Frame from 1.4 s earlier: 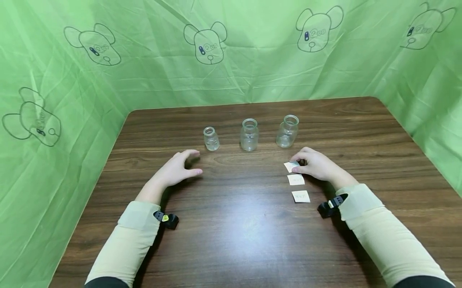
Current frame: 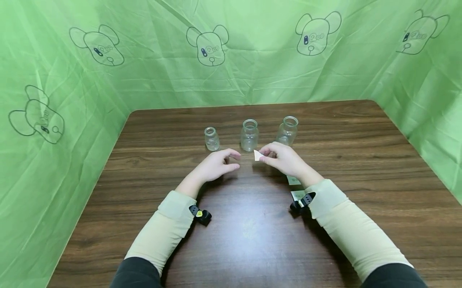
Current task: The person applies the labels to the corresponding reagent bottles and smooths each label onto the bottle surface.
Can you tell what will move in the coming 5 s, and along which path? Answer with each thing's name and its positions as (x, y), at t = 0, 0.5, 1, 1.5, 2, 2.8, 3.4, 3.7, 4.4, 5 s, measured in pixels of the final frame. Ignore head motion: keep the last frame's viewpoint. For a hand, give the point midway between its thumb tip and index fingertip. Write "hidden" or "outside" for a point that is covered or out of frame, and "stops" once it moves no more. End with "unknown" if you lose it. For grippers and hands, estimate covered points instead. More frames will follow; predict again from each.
white adhesive label: (258, 156) (251, 157) (248, 156) (245, 163) (244, 162) (243, 159) (242, 159) (241, 159) (236, 151) (224, 152)
white label backing paper: hidden hidden hidden hidden hidden (232, 162) (220, 172) (214, 172) (207, 173) (207, 173)
left hand: (239, 161) (246, 163) (244, 162) (244, 164) (239, 165) (223, 168) (212, 178) (203, 177) (204, 168) (221, 153)
right hand: (259, 157) (252, 158) (249, 159) (245, 163) (246, 165) (250, 161) (250, 159) (249, 159) (244, 153) (228, 155)

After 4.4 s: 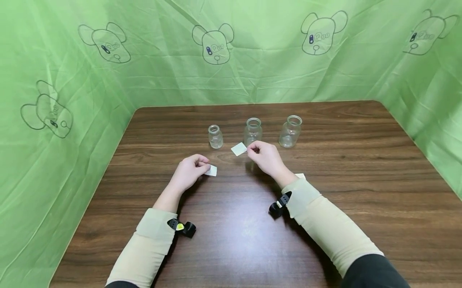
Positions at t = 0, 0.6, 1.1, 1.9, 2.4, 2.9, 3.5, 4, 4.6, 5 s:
white adhesive label: (239, 149) (228, 150) (222, 148) (216, 147) stops
left hand: (207, 165) (225, 151) (216, 150) (208, 145) (208, 143) (208, 143) (208, 135) (208, 138) stops
right hand: (247, 151) (231, 153) (224, 151) (222, 147) (221, 145) (221, 145) (218, 135) (216, 135) (217, 138) (217, 140)

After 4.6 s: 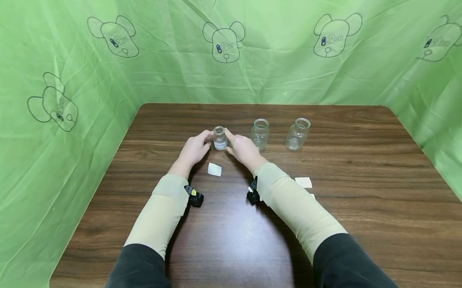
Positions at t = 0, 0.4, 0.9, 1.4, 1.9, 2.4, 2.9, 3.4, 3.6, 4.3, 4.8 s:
white adhesive label: (304, 182) (304, 182) (304, 182) (304, 182) (304, 182) (304, 182) (304, 182) (304, 183) (303, 181) (294, 167) (277, 158)
left hand: (211, 138) (214, 139) (213, 138) (208, 129) (204, 136) (200, 143) (205, 150) (215, 155) (221, 154) (239, 155) (255, 159)
right hand: (223, 138) (223, 140) (226, 136) (233, 137) (261, 145) (293, 158) (303, 172) (305, 182) (305, 182) (296, 169) (279, 160)

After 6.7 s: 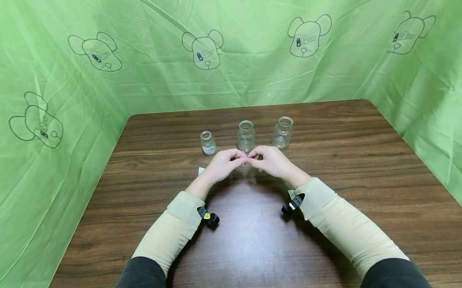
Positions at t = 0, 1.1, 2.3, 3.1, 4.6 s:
left hand: (245, 160) (245, 160) (244, 164) (239, 164) (201, 181)
right hand: (246, 160) (246, 161) (246, 165) (246, 162) (257, 157)

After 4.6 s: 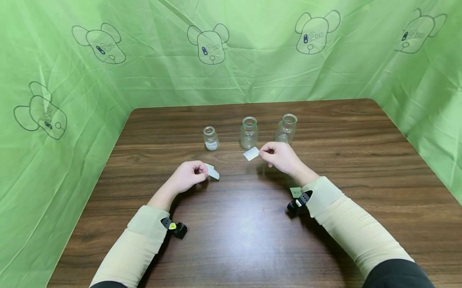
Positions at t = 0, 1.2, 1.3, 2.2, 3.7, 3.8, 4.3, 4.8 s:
white adhesive label: (251, 153) (253, 151) (252, 151) (250, 150) (252, 144) stops
white label backing paper: (214, 174) (202, 181) (202, 181) hidden hidden hidden hidden hidden
left hand: (204, 176) (213, 164) (220, 161) (244, 156) (245, 143) stops
right hand: (260, 154) (262, 153) (261, 153) (257, 153) (257, 144) stops

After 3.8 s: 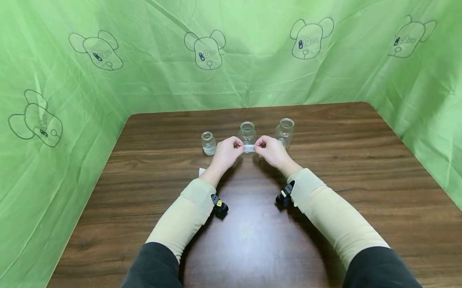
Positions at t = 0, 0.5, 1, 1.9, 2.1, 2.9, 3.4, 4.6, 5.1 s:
left hand: (242, 147) (241, 147) (241, 146) (242, 135) (243, 136) (243, 141) (242, 140) (236, 138) (231, 145)
right hand: (254, 148) (253, 148) (254, 146) (250, 137) (251, 138) (251, 144) (254, 142) (259, 138) (268, 147)

